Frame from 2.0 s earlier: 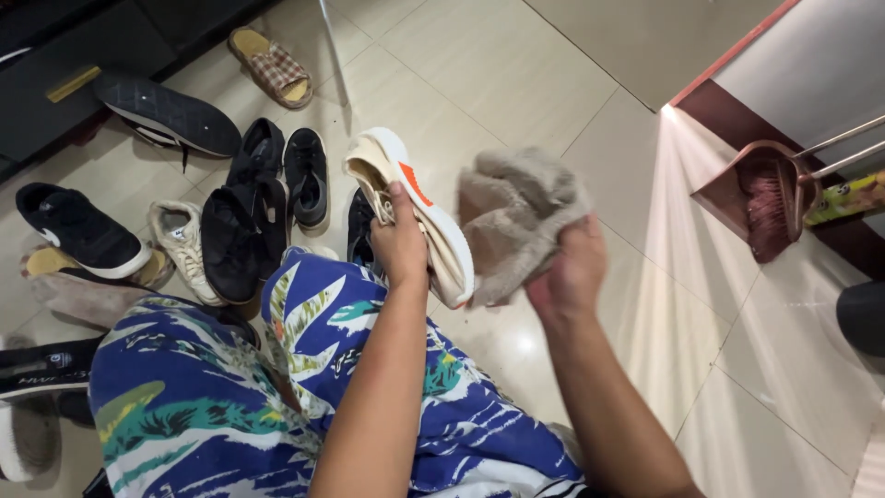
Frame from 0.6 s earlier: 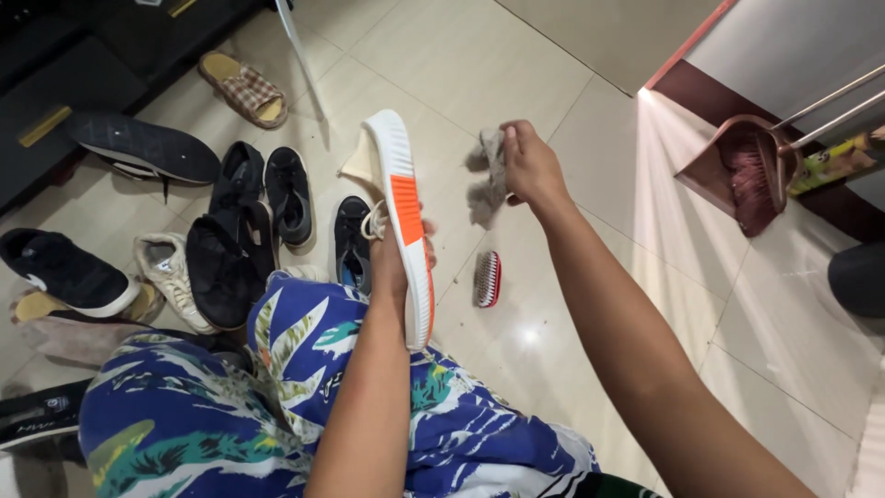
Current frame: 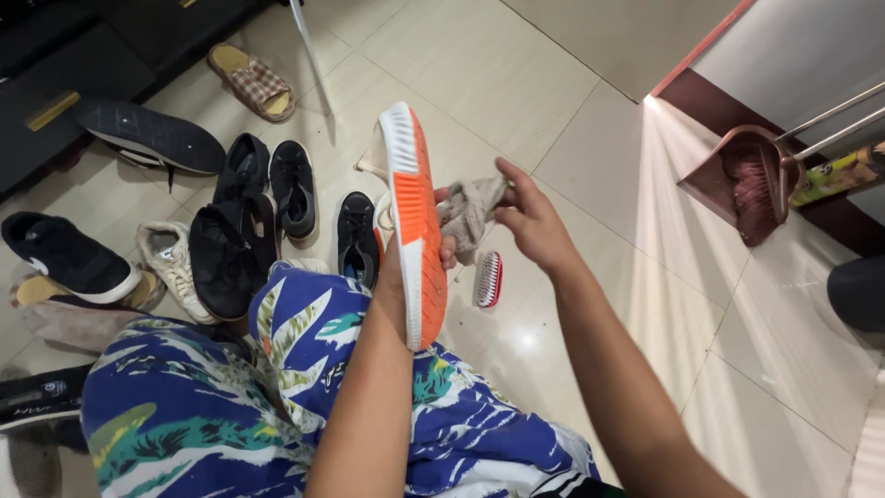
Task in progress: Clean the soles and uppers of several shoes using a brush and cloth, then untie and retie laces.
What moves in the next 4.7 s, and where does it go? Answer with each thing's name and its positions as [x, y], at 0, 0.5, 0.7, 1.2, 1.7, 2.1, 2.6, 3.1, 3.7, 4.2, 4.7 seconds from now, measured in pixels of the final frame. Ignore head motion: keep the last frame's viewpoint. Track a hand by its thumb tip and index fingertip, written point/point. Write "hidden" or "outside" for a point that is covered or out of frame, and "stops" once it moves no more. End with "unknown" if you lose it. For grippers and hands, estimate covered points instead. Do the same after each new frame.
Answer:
cream sneaker with orange and white sole: [412, 224] [421, 228] [418, 225] [440, 232] [423, 226] [433, 227] [432, 232] [472, 251] [469, 255] [471, 238] [472, 218]
grey-beige cloth: [472, 210] [473, 242] [480, 241] [509, 239] [465, 243] [491, 221] [447, 165] [506, 130] [489, 146] [527, 118] [508, 127]
left hand: [422, 203]/[448, 194] [425, 207]/[459, 201] [414, 204]/[444, 209] [441, 212]/[466, 217] [426, 206]/[451, 212] [420, 203]/[441, 207] [431, 214]/[431, 206] [476, 234]/[465, 226] [476, 240]/[473, 237] [475, 239]/[467, 217] [452, 214]/[433, 193]
right hand: [498, 213]/[497, 162] [474, 229]/[466, 228] [511, 210]/[503, 217] [530, 218]/[516, 190] [514, 208]/[505, 215] [525, 200]/[498, 202] [433, 215]/[434, 163] [509, 106]/[508, 110] [483, 156]/[477, 136] [559, 152]/[536, 89] [493, 136]/[497, 121]

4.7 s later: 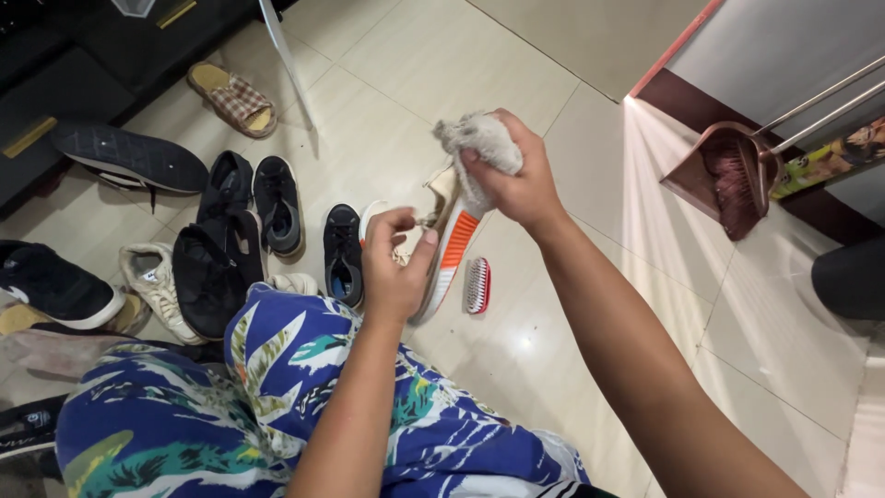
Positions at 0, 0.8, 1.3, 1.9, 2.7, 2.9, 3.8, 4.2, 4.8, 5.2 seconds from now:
cream sneaker with orange and white sole: [451, 235] [429, 288] [414, 274] [423, 272] [440, 288] [415, 277] [415, 216] [388, 213] [371, 219] [354, 225]
grey-beige cloth: [480, 145] [436, 206] [428, 239] [450, 199] [477, 233] [489, 258] [459, 279] [438, 292] [416, 236] [460, 267]
left hand: [431, 232]/[412, 212] [378, 228]/[420, 215] [386, 226]/[406, 221] [392, 234]/[407, 249] [423, 246]/[418, 274] [435, 250]/[424, 272] [376, 232]/[425, 246] [388, 228]/[407, 218] [366, 234]/[391, 214] [334, 221]/[365, 203]
right hand: [466, 155]/[469, 140] [421, 206]/[419, 199] [437, 260]/[428, 214] [447, 188]/[446, 174] [488, 212]/[476, 210] [510, 232]/[486, 230] [454, 285]/[471, 249] [433, 313]/[449, 261] [401, 247]/[419, 209] [453, 282]/[455, 248]

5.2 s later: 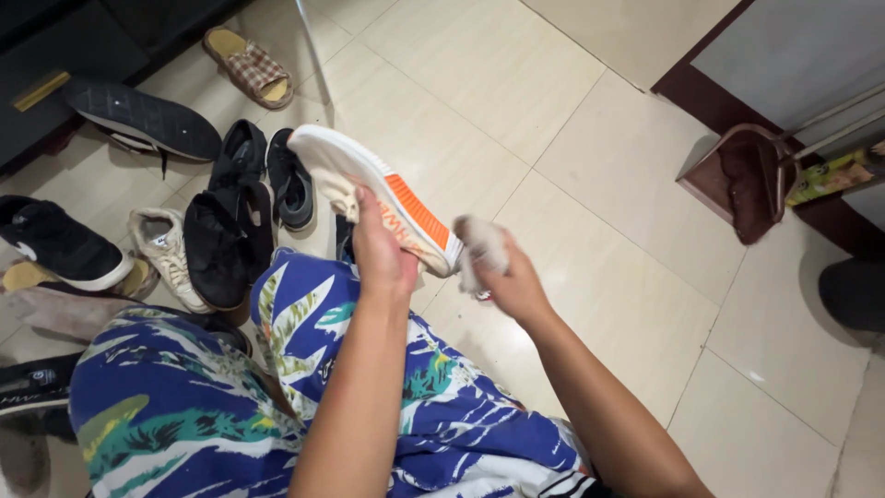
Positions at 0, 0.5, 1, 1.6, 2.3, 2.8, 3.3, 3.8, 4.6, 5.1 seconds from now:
cream sneaker with orange and white sole: [376, 198] [401, 191] [402, 209] [412, 211] [396, 203] [386, 199] [399, 197] [438, 205] [461, 231] [428, 206]
grey-beige cloth: [480, 249] [442, 214] [456, 284] [452, 260] [441, 241] [416, 200] [428, 188] [489, 132] [466, 135] [463, 249]
left hand: [357, 192]/[388, 176] [399, 199]/[424, 190] [385, 202]/[407, 192] [397, 208]/[421, 199] [383, 205]/[414, 191] [381, 210]/[410, 194] [412, 206]/[430, 197] [433, 201]/[434, 190] [466, 219]/[467, 229] [427, 204]/[441, 206]
right hand: [473, 263]/[477, 229] [437, 239]/[427, 207] [479, 295]/[448, 270] [449, 276]/[437, 255] [425, 254]/[440, 210] [409, 218]/[423, 181] [417, 195]/[435, 160] [488, 111]/[489, 102] [460, 143]/[470, 105] [467, 283]/[460, 243]

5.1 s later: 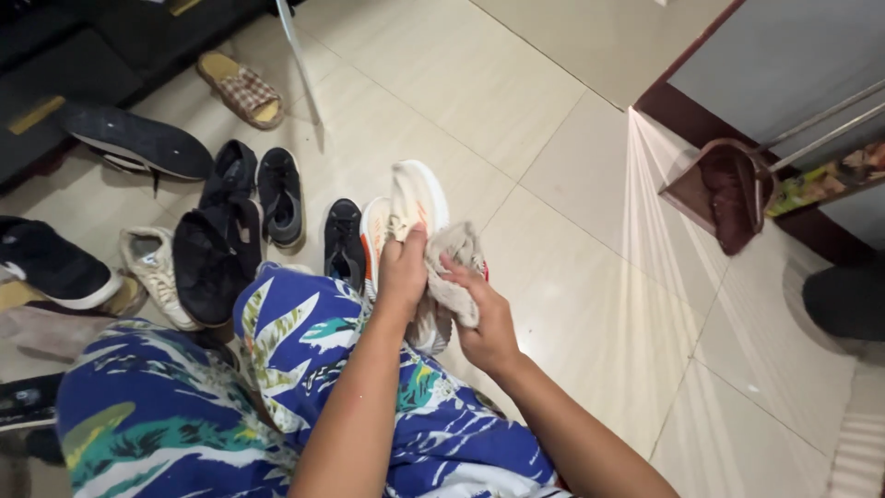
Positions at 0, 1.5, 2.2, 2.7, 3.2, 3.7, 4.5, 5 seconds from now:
cream sneaker with orange and white sole: [419, 228] [399, 220] [368, 199] [453, 247] [587, 330] [632, 427] [619, 414] [619, 414]
cream sneaker with orange and white sole: [375, 238] [375, 238] [375, 238] [375, 238] [375, 238] [375, 238] [375, 238] [405, 262]
grey-beige cloth: [452, 270] [464, 294] [463, 312] [511, 300] [572, 395] [626, 487] [515, 347] [400, 312]
left hand: [417, 226]/[432, 228] [373, 197]/[392, 186] [371, 205]/[383, 204] [484, 255]/[491, 260] [540, 338]/[534, 322] [619, 390]/[610, 361] [466, 268]/[450, 253] [401, 231]/[395, 235]
right hand: [458, 302]/[449, 264] [493, 258]/[450, 245] [465, 267]/[450, 281] [494, 308]/[526, 278] [589, 374]/[594, 363] [638, 474]/[652, 467] [511, 349]/[510, 317] [400, 320]/[404, 299]

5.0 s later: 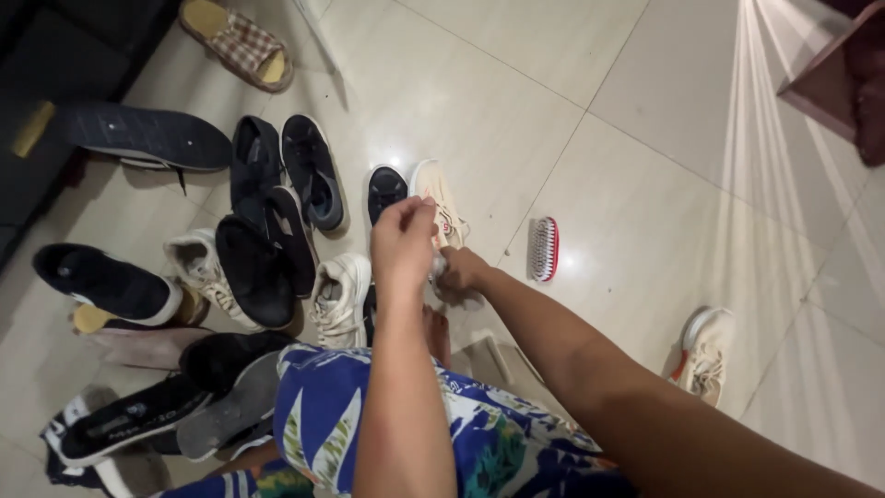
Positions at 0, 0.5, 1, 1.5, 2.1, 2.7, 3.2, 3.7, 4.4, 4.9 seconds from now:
cream sneaker with orange and white sole: [438, 208] [486, 195] [533, 233] [444, 199] [410, 219] [492, 202] [525, 246] [536, 276] [557, 272] [566, 262]
grey-beige cloth: [440, 273] [490, 290] [562, 242] [492, 320] [477, 345] [675, 339] [582, 262] [547, 155] [551, 161] [666, 130]
left hand: [429, 201]/[422, 202] [485, 206]/[498, 215] [494, 238]/[500, 251] [466, 208]/[446, 185] [327, 214]/[369, 167] [481, 224]/[481, 166] [459, 209]/[534, 198] [519, 227]/[532, 229] [567, 256]/[543, 271] [574, 269]/[556, 272]
right hand: [442, 283]/[443, 256] [491, 277]/[493, 275] [507, 306]/[510, 299] [490, 327]/[502, 314] [483, 351]/[479, 335] [665, 333]/[662, 305] [554, 300]/[575, 247] [539, 134]/[551, 111] [539, 162]/[551, 159] [734, 77]/[694, 77]

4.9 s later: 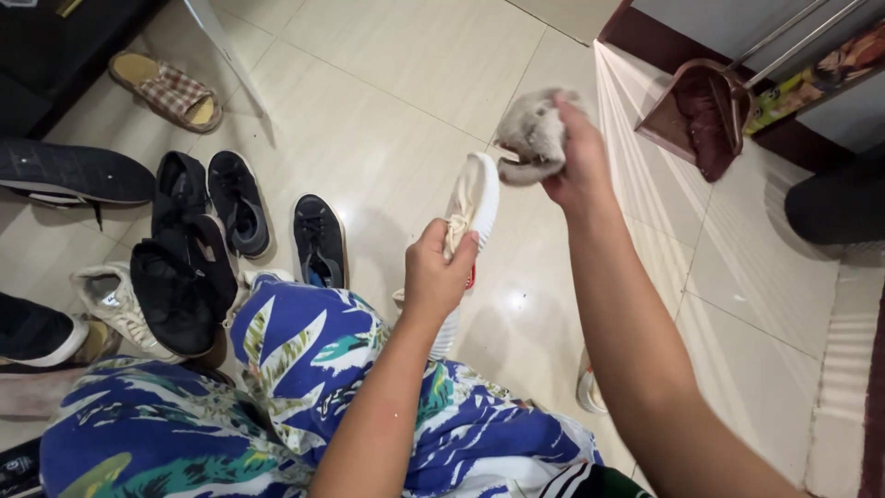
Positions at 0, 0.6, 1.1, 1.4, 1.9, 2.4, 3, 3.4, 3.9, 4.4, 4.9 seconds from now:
cream sneaker with orange and white sole: [467, 228] [463, 232] [394, 212] [358, 177] [308, 200] [331, 203] [327, 238] [320, 234] [314, 235] [332, 227] [346, 229]
grey-beige cloth: [532, 136] [470, 165] [532, 203] [430, 217] [478, 241] [435, 223] [438, 196] [433, 200] [435, 206] [448, 191] [470, 198]
left hand: [475, 235]/[462, 241] [474, 239]/[460, 244] [374, 205]/[376, 191] [391, 217]/[376, 179] [300, 209]/[304, 186] [366, 205]/[368, 181] [377, 207]/[353, 197] [357, 209]/[354, 200] [321, 210]/[329, 195] [338, 206]/[358, 185] [330, 209]/[359, 194]
right hand: [565, 95]/[544, 99] [456, 133]/[487, 147] [591, 172]/[532, 157] [431, 199]/[452, 156] [476, 243]/[473, 224] [465, 183]/[433, 179] [429, 184]/[430, 180] [443, 175]/[434, 172] [423, 198]/[428, 180] [444, 175]/[418, 178] [450, 187]/[450, 181]

